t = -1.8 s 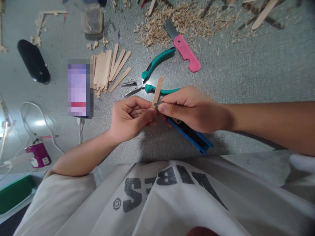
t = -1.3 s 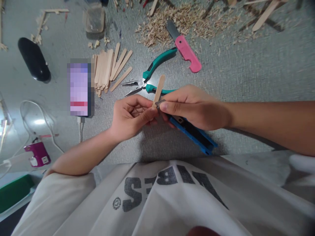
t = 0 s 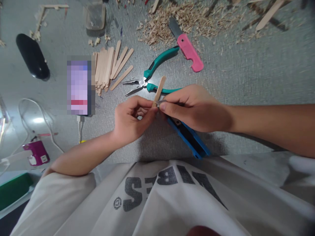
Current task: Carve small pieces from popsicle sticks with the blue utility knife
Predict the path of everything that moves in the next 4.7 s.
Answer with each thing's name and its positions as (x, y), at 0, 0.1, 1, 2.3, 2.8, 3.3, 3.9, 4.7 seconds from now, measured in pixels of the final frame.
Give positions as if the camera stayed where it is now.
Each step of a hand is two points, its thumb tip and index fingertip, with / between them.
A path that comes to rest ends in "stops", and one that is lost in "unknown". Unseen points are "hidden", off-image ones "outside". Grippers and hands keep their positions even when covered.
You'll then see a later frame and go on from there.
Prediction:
blue utility knife: (186, 134) (186, 134) (191, 139) (189, 133) (189, 132) stops
right hand: (157, 107)/(178, 117) (157, 107)/(178, 117) (155, 108)/(179, 118) (152, 109)/(170, 122) (151, 110)/(171, 123) (151, 107)/(168, 121) (149, 109)/(170, 120) (151, 109)/(175, 119)

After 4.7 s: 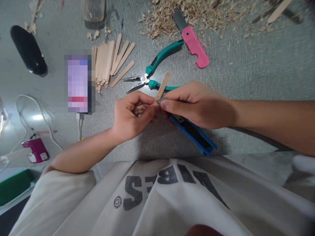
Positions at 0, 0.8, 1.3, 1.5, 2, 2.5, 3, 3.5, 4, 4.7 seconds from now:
blue utility knife: (190, 131) (190, 131) (189, 130) (188, 130) (188, 130) (191, 133) (191, 132) (191, 132) (191, 132) (195, 135)
right hand: (152, 107)/(177, 118) (151, 105)/(176, 117) (153, 104)/(176, 117) (152, 106)/(174, 118) (150, 104)/(176, 116) (156, 103)/(180, 115) (157, 102)/(182, 114) (158, 101)/(184, 113) (158, 102)/(183, 113) (156, 104)/(179, 117)

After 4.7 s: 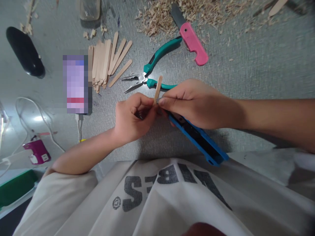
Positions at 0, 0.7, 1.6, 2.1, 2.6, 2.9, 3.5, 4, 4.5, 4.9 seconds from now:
blue utility knife: (194, 134) (190, 128) (191, 131) (191, 131) (191, 135) (192, 136) (190, 136) (195, 131) (196, 130) (193, 129)
left hand: (161, 107)/(154, 111) (164, 105)/(155, 107) (164, 103)/(155, 105) (166, 103)/(155, 107) (162, 107)/(154, 108) (161, 108)/(154, 109) (164, 108)/(154, 110) (164, 109)/(156, 111) (168, 111)/(154, 110) (171, 108)/(155, 108)
right hand: (155, 103)/(178, 116) (156, 100)/(172, 116) (155, 101)/(177, 114) (157, 102)/(178, 114) (155, 102)/(179, 114) (154, 104)/(179, 114) (155, 104)/(177, 114) (150, 104)/(173, 119) stops

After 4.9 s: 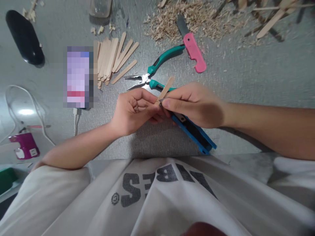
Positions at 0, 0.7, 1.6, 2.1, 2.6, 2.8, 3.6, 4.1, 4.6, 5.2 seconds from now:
blue utility knife: (190, 129) (187, 129) (187, 130) (185, 128) (186, 130) (186, 130) (183, 129) (186, 129) (188, 129) (185, 128)
wooden popsicle stick: (165, 90) (163, 87) (163, 88) (160, 86) (162, 88) stops
left hand: (173, 108)/(156, 108) (172, 104)/(153, 105) (170, 104)/(152, 107) (168, 102)/(151, 106) (169, 104)/(153, 107) (169, 105)/(153, 108) (169, 104)/(153, 108) (165, 105)/(153, 106) (167, 104)/(154, 105) (169, 103)/(156, 105)
right hand: (156, 105)/(171, 119) (151, 105)/(167, 113) (150, 103)/(173, 113) (152, 100)/(170, 112) (150, 104)/(172, 113) (149, 103)/(172, 114) (153, 97)/(173, 111) (153, 103)/(173, 113) (153, 103)/(171, 113) (154, 100)/(169, 113)

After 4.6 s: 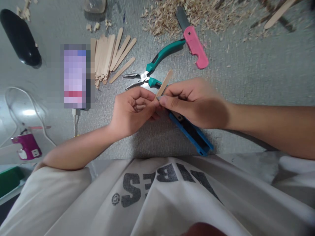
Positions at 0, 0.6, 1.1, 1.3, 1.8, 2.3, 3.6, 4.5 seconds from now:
blue utility knife: (188, 129) (186, 128) (185, 130) (184, 130) (182, 129) (181, 127) (183, 129) (200, 139)
left hand: (167, 103)/(153, 104) (169, 102)/(156, 104) (168, 98)/(154, 107) (169, 100)/(154, 106) (172, 99)/(156, 103) (166, 104)/(158, 86) (164, 102)/(154, 108) (161, 109)/(153, 114)
right hand: (152, 102)/(172, 112) (153, 99)/(170, 112) (157, 105)/(175, 114) (157, 106)/(178, 114) (154, 108)/(166, 116) (155, 99)/(174, 110) (154, 102)/(178, 110) (155, 105)/(176, 117)

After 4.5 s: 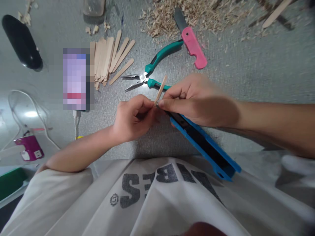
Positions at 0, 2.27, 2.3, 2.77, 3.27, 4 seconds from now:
blue utility knife: (199, 140) hidden hidden (177, 126) (180, 128) (178, 121)
left hand: (160, 110)/(152, 115) (163, 103)/(153, 108) stops

